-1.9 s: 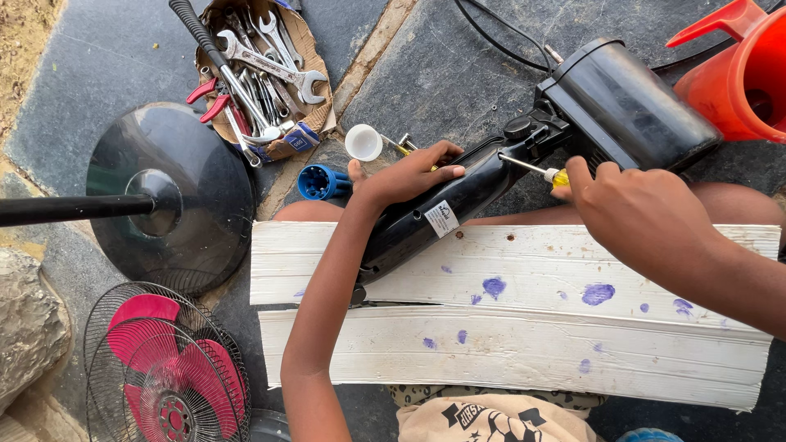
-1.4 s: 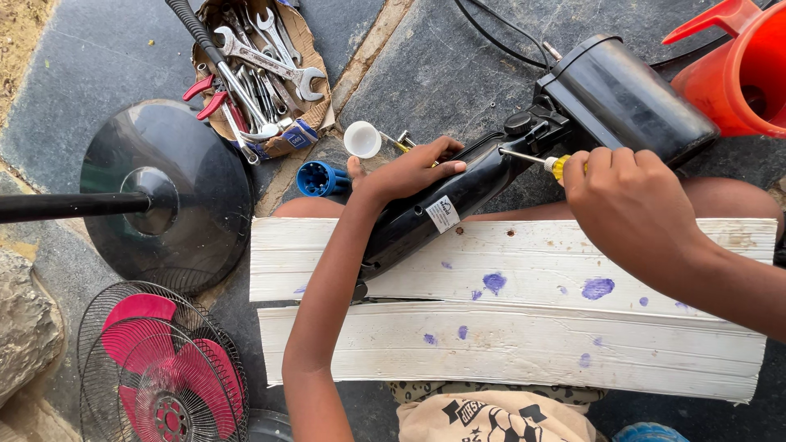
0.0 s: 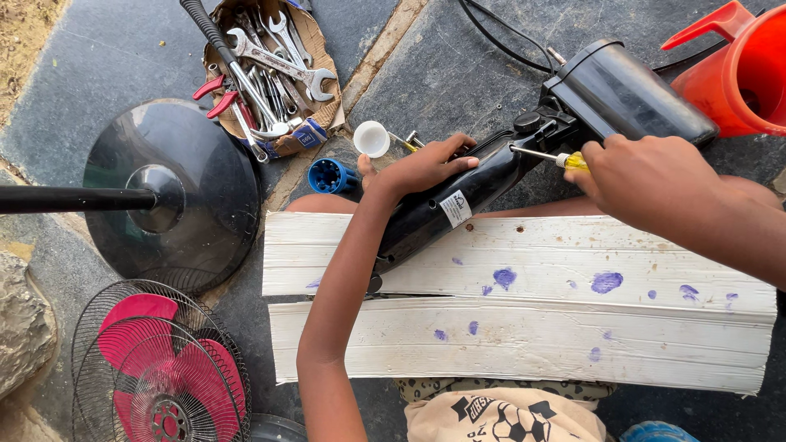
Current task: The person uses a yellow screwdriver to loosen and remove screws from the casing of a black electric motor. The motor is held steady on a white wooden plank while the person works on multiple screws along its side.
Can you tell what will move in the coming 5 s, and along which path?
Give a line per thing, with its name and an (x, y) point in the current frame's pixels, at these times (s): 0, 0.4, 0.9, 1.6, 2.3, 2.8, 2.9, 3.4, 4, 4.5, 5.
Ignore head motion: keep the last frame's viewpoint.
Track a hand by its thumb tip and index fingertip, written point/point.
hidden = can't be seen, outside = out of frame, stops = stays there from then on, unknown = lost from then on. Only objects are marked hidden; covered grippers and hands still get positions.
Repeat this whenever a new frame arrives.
yellow-handled screwdriver: (575, 162) (573, 158) (581, 165) (578, 171) (575, 164) (578, 162) (579, 168) (584, 175) (569, 179) (577, 183) (571, 172)
right hand: (580, 181)/(613, 174) (619, 170)/(619, 169) (602, 196)/(612, 157) (567, 201)/(605, 171) (566, 179)/(608, 192) (614, 173)/(609, 169) (609, 179)/(608, 166) (575, 210)/(594, 176) (582, 188)/(602, 176) (573, 213)/(604, 163) (595, 167)/(613, 161)

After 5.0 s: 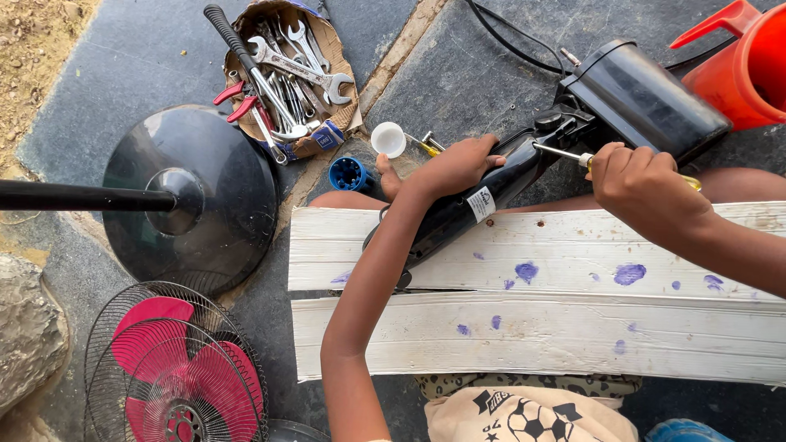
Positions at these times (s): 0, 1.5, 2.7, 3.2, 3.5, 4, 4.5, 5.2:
yellow-handled screwdriver: (593, 162) (675, 215) (611, 176) (610, 164) (609, 156) (609, 162) (602, 150) (599, 151)
black fan motor with long casing: (561, 134) (546, 119) (558, 127) stops
left hand: (502, 159)/(495, 148) (490, 183)/(481, 123) (500, 189)/(485, 135) stops
right hand: (617, 157)/(636, 149) (679, 243)/(688, 207) (647, 219)/(624, 177) (660, 197)/(627, 169) (657, 191)/(634, 167) (646, 178)/(631, 159) (661, 161)/(651, 148) (655, 154)/(612, 130)

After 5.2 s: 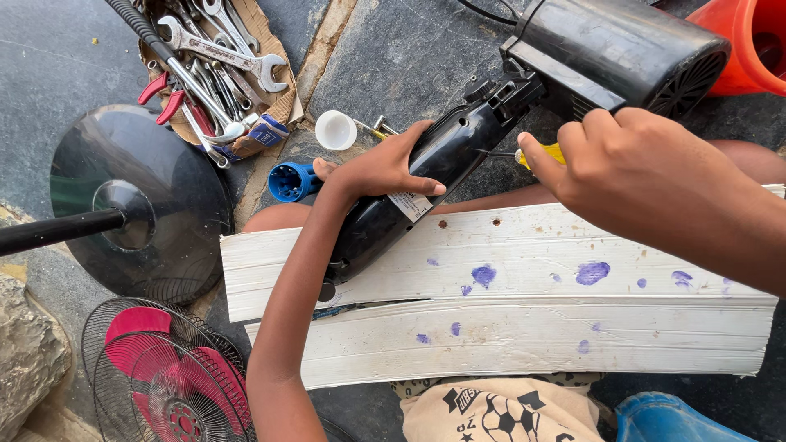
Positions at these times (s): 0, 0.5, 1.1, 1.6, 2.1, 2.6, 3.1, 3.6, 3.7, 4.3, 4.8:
yellow-handled screwdriver: (531, 156) (540, 161) (544, 167) (538, 168) (535, 178) (530, 180) (530, 183) (508, 174) (510, 168) (518, 163) (514, 162)
right hand: (594, 158)/(543, 130) (584, 169)/(615, 169) (598, 170)/(607, 138) (600, 169)/(600, 158) (575, 192)/(566, 185) (588, 201)/(563, 176) (550, 208)/(564, 181) (525, 186)/(551, 171) (517, 187)/(548, 165) (562, 173)/(569, 163) (577, 150)/(574, 152)

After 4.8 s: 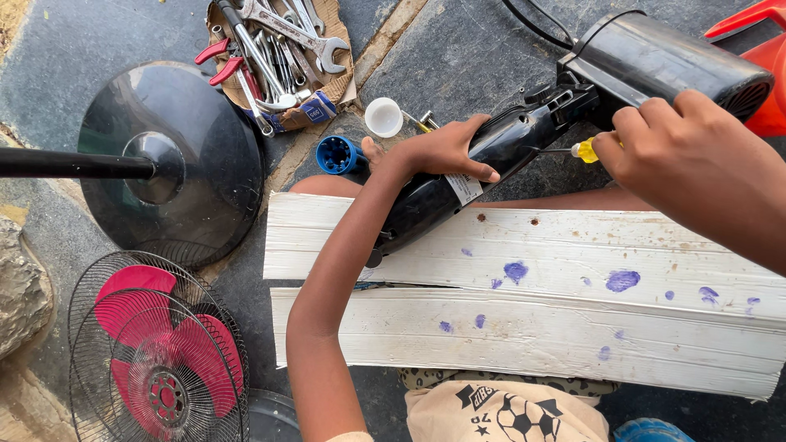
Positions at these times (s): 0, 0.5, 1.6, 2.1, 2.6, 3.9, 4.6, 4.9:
yellow-handled screwdriver: (588, 151) (588, 155) (600, 159) (585, 152) (602, 168) (596, 171) (554, 263) (559, 244)
left hand: (493, 180)/(486, 121) (493, 180)/(486, 121) (494, 180)/(486, 120) (493, 178)/(486, 122) (493, 180)/(487, 124) (497, 182)/(492, 126) (495, 174)/(490, 114) (497, 153)/(490, 114)
right hand: (653, 145)/(652, 145) (648, 152)/(647, 140) (627, 177)/(658, 169) (623, 149)/(635, 135) (613, 202)/(627, 152) (589, 192)/(640, 197) (614, 306)/(570, 254) (595, 287)/(590, 233)

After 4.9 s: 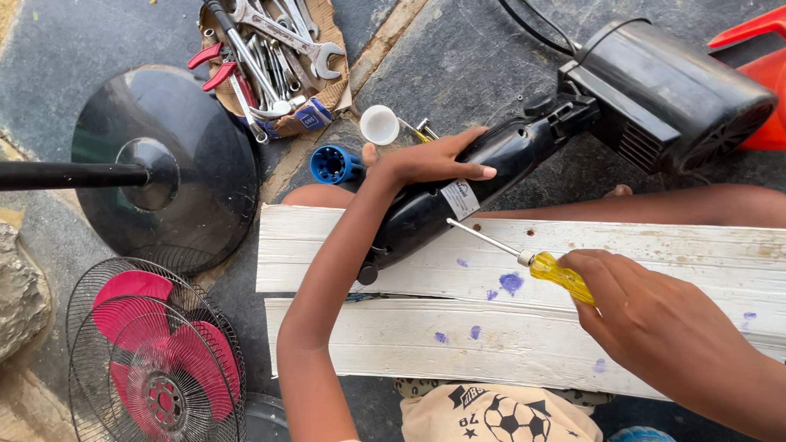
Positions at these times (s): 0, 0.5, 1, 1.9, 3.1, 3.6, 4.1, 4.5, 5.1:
yellow-handled screwdriver: (545, 266) (543, 263) (517, 302) (433, 330) (417, 326) (410, 324) (411, 321) stops
left hand: (486, 171)/(481, 129) (486, 150)/(498, 130) (487, 151)/(499, 131) (488, 141)/(498, 122) (493, 135)/(504, 114) stops
right hand: (580, 310)/(576, 256) (580, 315)/(572, 264) (547, 347)/(543, 303) (456, 369)/(452, 338) (471, 376)/(425, 332) (432, 361)/(414, 337) (450, 364)/(426, 348) (451, 350)/(429, 344) (452, 356)/(427, 347)

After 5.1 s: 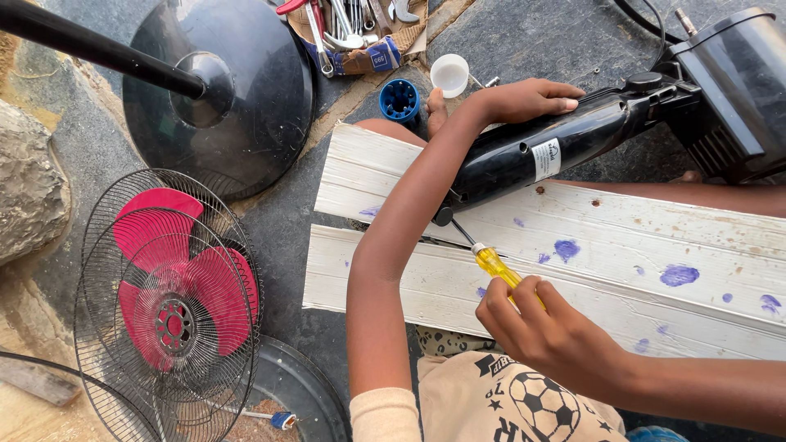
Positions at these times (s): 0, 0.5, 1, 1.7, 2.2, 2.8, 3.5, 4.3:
right hand: (520, 300)/(499, 285) (519, 316)/(508, 268) (529, 301)/(500, 257) (525, 309)/(507, 259) (500, 309)/(507, 270) (483, 265)/(500, 295) (485, 290)/(499, 282) (495, 277)/(511, 274)

